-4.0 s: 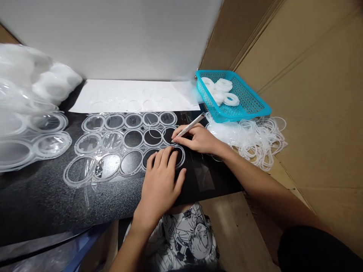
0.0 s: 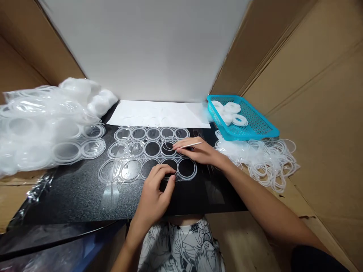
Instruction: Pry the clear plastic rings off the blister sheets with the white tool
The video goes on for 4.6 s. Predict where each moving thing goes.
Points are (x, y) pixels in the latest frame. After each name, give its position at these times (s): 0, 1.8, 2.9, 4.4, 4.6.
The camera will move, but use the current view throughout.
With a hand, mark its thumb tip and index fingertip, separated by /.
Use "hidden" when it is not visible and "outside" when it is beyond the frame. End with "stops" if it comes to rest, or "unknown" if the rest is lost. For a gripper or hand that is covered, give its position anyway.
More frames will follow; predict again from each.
white pry tool: (189, 145) (201, 135) (191, 136) (192, 145) (192, 145)
pair of thin clear plastic rings: (168, 144) (168, 144) (168, 144) (164, 178) (163, 177)
left hand: (172, 172)/(176, 171) (339, 158)/(349, 177) (176, 178)/(178, 168) (143, 157)/(169, 143) (140, 156)/(168, 140)
right hand: (175, 151)/(170, 153) (185, 138)/(182, 136) (195, 145)/(192, 127) (170, 193)/(169, 195) (174, 196)/(169, 197)

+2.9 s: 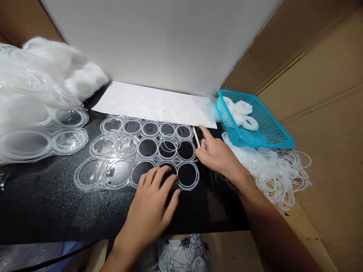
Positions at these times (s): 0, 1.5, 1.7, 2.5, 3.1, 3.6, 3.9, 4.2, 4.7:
clear blister sheet of rings: (143, 151) (140, 158) stops
pair of thin clear plastic rings: (168, 145) (160, 192) (160, 193) (161, 204) (160, 207) (162, 207) (160, 203) (160, 204) (164, 211)
left hand: (174, 189)/(179, 177) (134, 168)/(173, 150) (130, 170)/(173, 147) (130, 189)/(168, 151) (121, 192)/(168, 150) (111, 191)/(160, 149) (117, 187)/(158, 155) (119, 187)/(157, 157) (130, 193)/(169, 175)
right hand: (200, 148)/(198, 126) (169, 219)/(167, 223) (174, 226)/(169, 232) (178, 245)/(173, 244) (182, 245)/(174, 246) (179, 243)/(175, 243) (177, 239)/(171, 234) (172, 242)/(170, 246) (182, 227)/(181, 240)

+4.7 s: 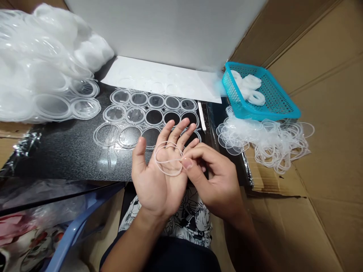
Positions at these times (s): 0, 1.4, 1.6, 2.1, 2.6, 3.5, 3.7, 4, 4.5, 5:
white pry tool: (202, 116) (202, 116) (202, 116) (202, 116) (199, 114) (187, 152) (182, 154) (192, 139) (212, 150) (241, 122)
clear blister sheet of rings: (148, 120) (147, 120) (148, 120) (149, 119) (153, 121) (153, 121) (152, 120) (153, 114) (160, 116) (163, 105)
pair of thin clear plastic rings: (170, 158) (267, 82) (262, 87) hidden hidden hidden hidden hidden hidden hidden
left hand: (142, 134)/(174, 121) (193, 156)/(194, 146) (193, 154)/(194, 146) (194, 153)/(196, 148) (162, 154)/(161, 134) (111, 142)/(116, 143) (111, 140)/(119, 133) (122, 129)/(121, 130) (128, 149)/(133, 146) (108, 123)/(116, 120)
right hand: (185, 159)/(183, 168) (276, 75)/(271, 77) (267, 86)/(263, 86) (265, 88)/(257, 88) (201, 124)/(202, 116) (191, 154)/(187, 152) (195, 152)/(189, 152) (195, 141)/(194, 144) (225, 153)/(214, 149) (251, 125)/(237, 118)

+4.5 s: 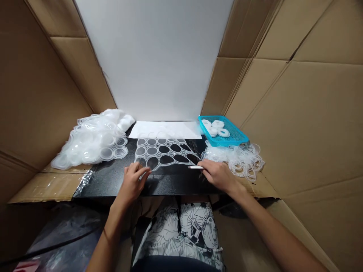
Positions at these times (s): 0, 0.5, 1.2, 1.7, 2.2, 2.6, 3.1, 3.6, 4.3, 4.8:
white pry tool: (197, 168) (205, 149) (212, 189) (187, 133) (185, 128) (184, 133) (161, 156) (169, 156) (165, 161) (202, 134)
clear blister sheet of rings: (164, 151) (165, 145) (173, 166) (173, 165) (172, 161) (171, 160) (167, 158) stops
left hand: (148, 170)/(150, 170) (143, 155)/(145, 154) (150, 208)/(153, 203) (154, 134)/(150, 131) (154, 129)/(153, 130) (153, 133)/(153, 131) (161, 183)/(162, 176) (162, 182)/(162, 175) (163, 181)/(162, 175) (160, 184)/(162, 177)
right hand: (203, 167)/(197, 167) (208, 149)/(203, 147) (214, 190)/(209, 195) (187, 136)/(185, 134) (186, 131)/(187, 132) (183, 130)/(183, 129) (157, 162)/(158, 165) (160, 164)/(160, 165) (159, 157)/(155, 156) (191, 137)/(189, 138)

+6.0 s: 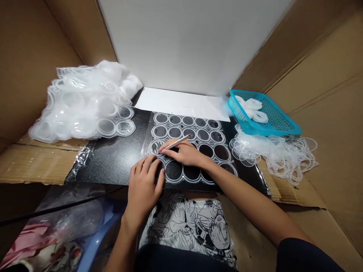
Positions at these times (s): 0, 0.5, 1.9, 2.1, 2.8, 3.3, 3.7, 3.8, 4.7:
white pry tool: (176, 144) (170, 155) (176, 124) (174, 123) (168, 131) (192, 129) (193, 126) (193, 126) (184, 137)
left hand: (162, 169)/(162, 162) (163, 168)/(163, 159) (171, 153)/(169, 143) (171, 154)/(168, 143) (171, 152)/(166, 142) (172, 153)/(167, 143) (172, 153)/(167, 143) (172, 153)/(167, 143) (185, 160)/(182, 144)
right hand: (162, 151)/(158, 153) (160, 155)/(156, 155) (165, 130)/(161, 133) (163, 130)/(159, 133) (166, 123)/(160, 123) (181, 134)/(176, 136) (180, 134)/(176, 136) (180, 133)/(176, 136) (177, 133)/(171, 135)

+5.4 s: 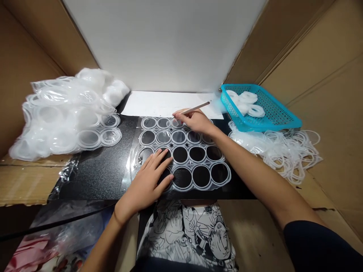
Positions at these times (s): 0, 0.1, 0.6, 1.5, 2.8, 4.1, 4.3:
white pry tool: (194, 109) (193, 114) (203, 124) (194, 149) (215, 130) (215, 103) (230, 125)
left hand: (172, 176)/(174, 159) (169, 173)/(173, 160) (188, 162)/(185, 151) (187, 162)/(184, 149) (199, 164)/(196, 153) (210, 164)/(203, 151) (213, 163)/(207, 152)
right hand: (176, 114)/(173, 118) (176, 120)/(172, 123) (184, 132)/(178, 134) (182, 140)/(176, 142) (198, 139)/(194, 140) (203, 106)/(198, 107) (212, 131)/(208, 131)

